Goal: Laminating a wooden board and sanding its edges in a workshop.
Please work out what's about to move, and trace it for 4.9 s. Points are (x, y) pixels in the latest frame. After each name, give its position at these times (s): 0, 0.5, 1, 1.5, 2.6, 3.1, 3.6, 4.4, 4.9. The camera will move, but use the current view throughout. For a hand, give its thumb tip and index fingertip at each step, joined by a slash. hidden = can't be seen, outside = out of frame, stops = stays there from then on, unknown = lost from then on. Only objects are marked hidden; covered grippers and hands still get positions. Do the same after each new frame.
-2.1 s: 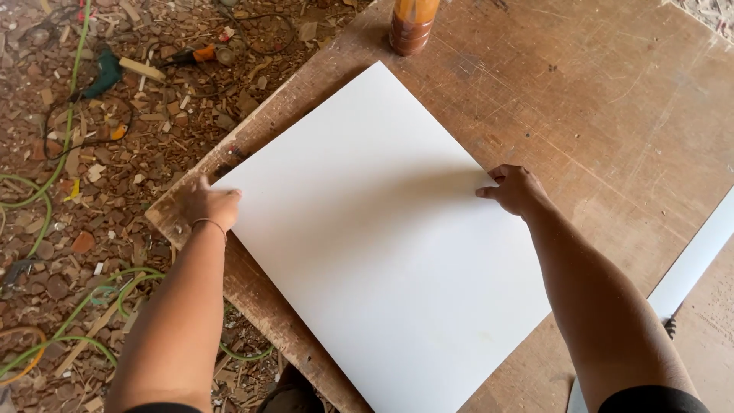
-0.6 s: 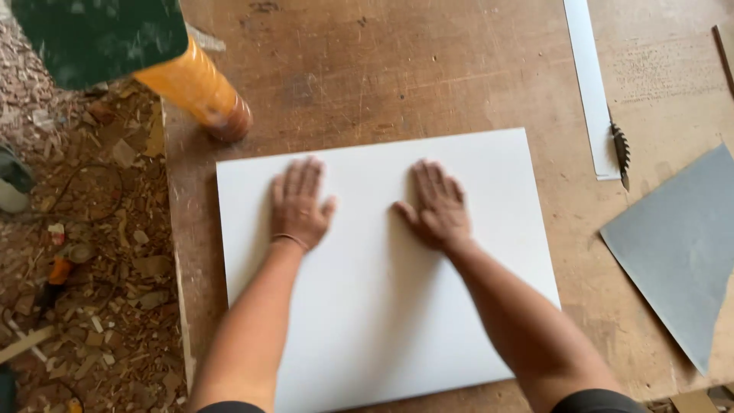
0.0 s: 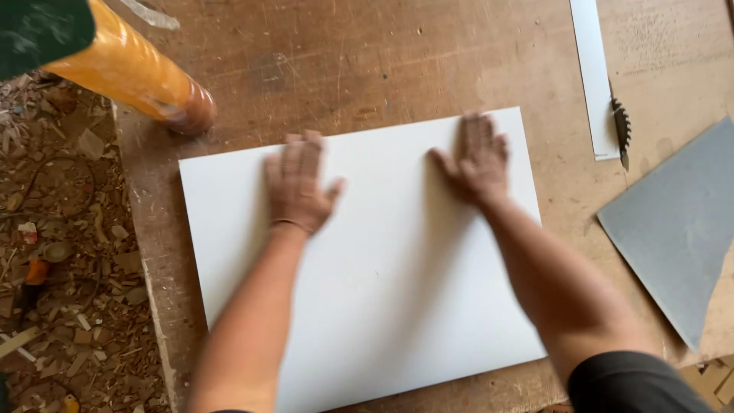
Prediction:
left hand: (341, 182)/(319, 139) (346, 255)/(331, 214) (332, 317)/(306, 269) (399, 319)/(373, 274) (477, 265)/(465, 215) (432, 134)/(394, 100) unknown
right hand: (430, 154)/(466, 117) (446, 237)/(476, 199) (363, 303)/(369, 258) (397, 309)/(415, 274) (457, 281)/(484, 246) outside outside outside unknown

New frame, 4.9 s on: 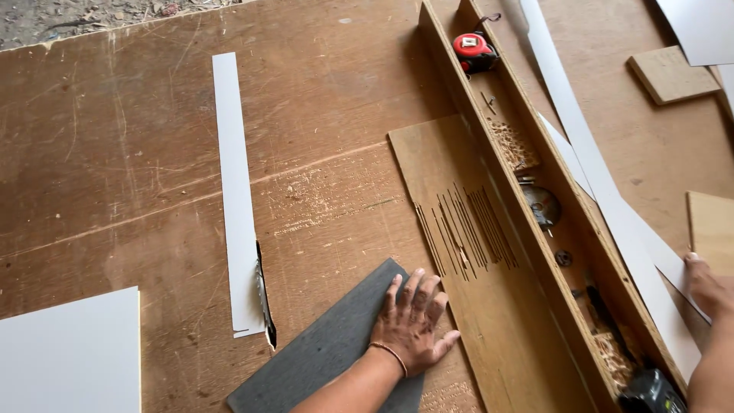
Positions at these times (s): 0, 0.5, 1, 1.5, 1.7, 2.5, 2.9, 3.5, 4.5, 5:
small flat wooden block: (698, 237) (726, 246) (366, 406) outside outside (145, 315) outside outside (138, 341) (146, 318)
left hand: (453, 336)/(440, 296) (462, 331)/(447, 296) outside outside outside (170, 306)/(177, 286) (173, 398)/(180, 386) outside (165, 334)/(174, 315) (174, 306)/(182, 288)

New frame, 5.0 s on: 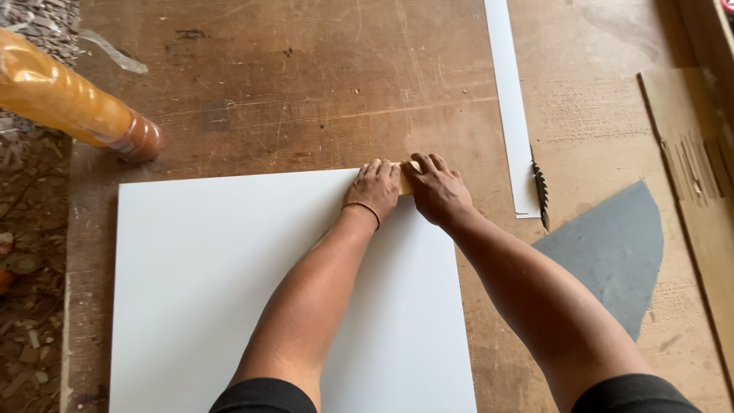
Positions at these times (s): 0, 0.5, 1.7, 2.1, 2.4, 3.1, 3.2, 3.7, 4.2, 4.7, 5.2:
small flat wooden block: (405, 179) (406, 190) (412, 359) outside outside outside (343, 412) (188, 405) (238, 390) (428, 390) (193, 411)
left hand: (391, 180)/(391, 167) (389, 197)/(393, 175) (391, 359)/(388, 352) outside outside outside outside outside outside outside/(401, 398) outside
right hand: (417, 187)/(404, 163) (417, 205)/(409, 174) (427, 368)/(411, 345) outside outside outside outside outside/(170, 410) (245, 399)/(229, 396) (426, 387)/(404, 383) outside

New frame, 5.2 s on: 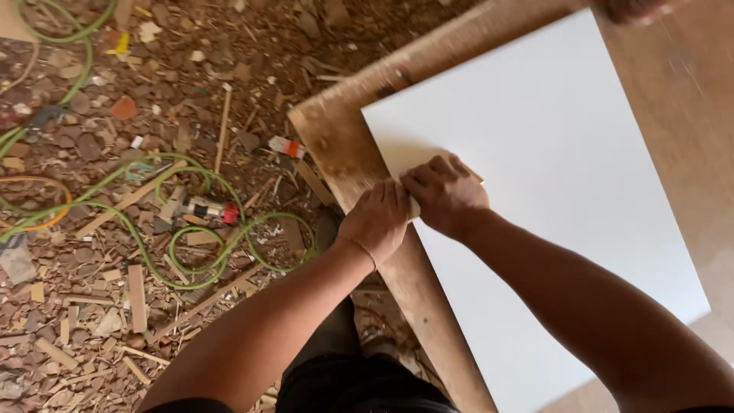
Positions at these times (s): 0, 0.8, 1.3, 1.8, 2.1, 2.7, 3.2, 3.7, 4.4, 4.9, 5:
small flat wooden block: (424, 189) (441, 206) outside (520, 345) (479, 222) (426, 99) (503, 326) (529, 361) (463, 117) (487, 189) (492, 242)
left hand: (398, 212)/(396, 184) (415, 228)/(416, 198) outside (494, 360)/(496, 326) (454, 243)/(454, 212) (406, 107)/(411, 88) (473, 347)/(459, 333) (499, 373)/(503, 337) (437, 129)/(438, 103) (449, 201)/(452, 173) (458, 257)/(460, 229)
right hand: (417, 195)/(405, 179) (439, 210)/(425, 194) outside/(525, 402) (515, 349)/(505, 324) (473, 229)/(460, 212) (430, 99)/(420, 89) (504, 330)/(495, 309) (522, 358)/(519, 337) (458, 116)/(449, 102) (481, 200)/(469, 176) (489, 260)/(478, 232)

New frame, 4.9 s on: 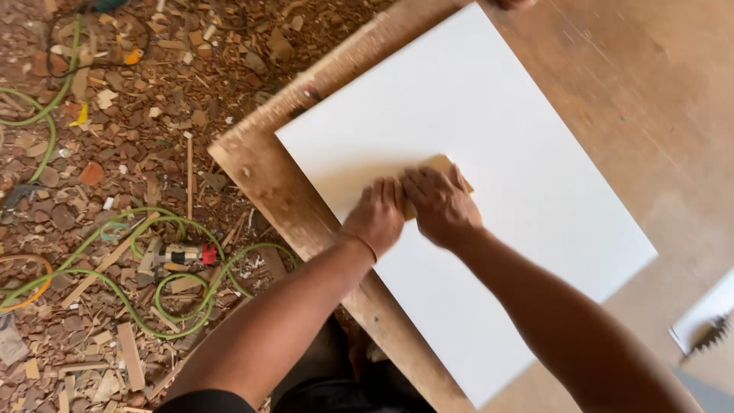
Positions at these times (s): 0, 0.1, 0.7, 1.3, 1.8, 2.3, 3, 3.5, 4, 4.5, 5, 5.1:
small flat wooden block: (424, 189) (443, 237) (510, 317) (387, 105) (444, 190) (542, 339) (465, 165) (405, 68) (470, 224) (527, 272) (438, 83) (430, 63)
left hand: (394, 208)/(391, 182) (416, 257)/(412, 231) (482, 336)/(485, 301) (368, 123)/(366, 98) (415, 201)/(420, 175) (514, 350)/(520, 317) (440, 185)/(445, 157) (381, 76)/(390, 53) (439, 238)/(444, 212) (496, 280)/(503, 250) (415, 97)/(420, 70) (408, 76)/(413, 50)
right hand: (420, 201)/(404, 182) (443, 254)/(427, 231) (497, 326)/(496, 302) (383, 115)/(370, 97) (453, 195)/(430, 172) (549, 349)/(530, 319) (460, 177)/(449, 153) (411, 69)/(393, 48) (480, 227)/(462, 203) (512, 270)/(515, 246) (430, 91)/(425, 68) (426, 70)/(417, 48)

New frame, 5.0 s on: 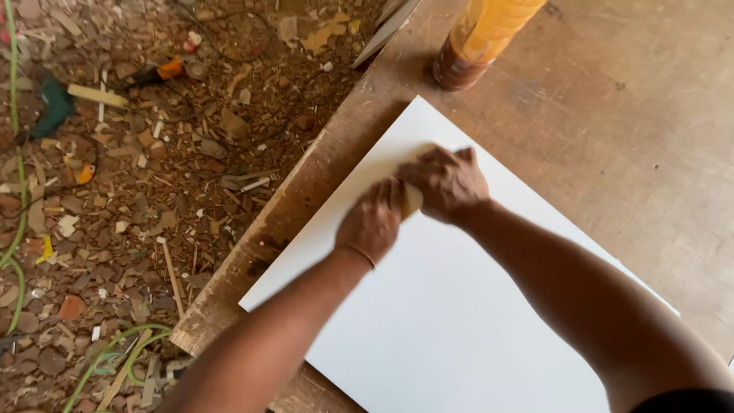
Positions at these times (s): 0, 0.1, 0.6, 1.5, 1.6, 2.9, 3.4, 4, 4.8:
white laminated board: (459, 304) (459, 304) (459, 304) (459, 304) (459, 304) (459, 304) (459, 304) (459, 304) (447, 267)
small flat wooden block: (415, 187) (403, 168) (445, 218) (518, 238) (487, 212) (605, 301) (512, 184) (433, 123) (441, 77)
left hand: (396, 205)/(394, 177) (383, 184)/(382, 157) (421, 237)/(421, 211) (494, 260)/(492, 229) (466, 229)/(461, 198) (582, 317)/(580, 285) (491, 205)/(483, 178) (417, 139)/(408, 112) (309, 243)/(310, 245)
right hand: (410, 196)/(399, 176) (400, 175)/(386, 156) (460, 228)/(436, 209) (508, 244)/(499, 225) (479, 215)/(469, 196) (594, 310)/(590, 283) (497, 199)/(489, 173) (428, 138)/(413, 108) (458, 96)/(456, 89)

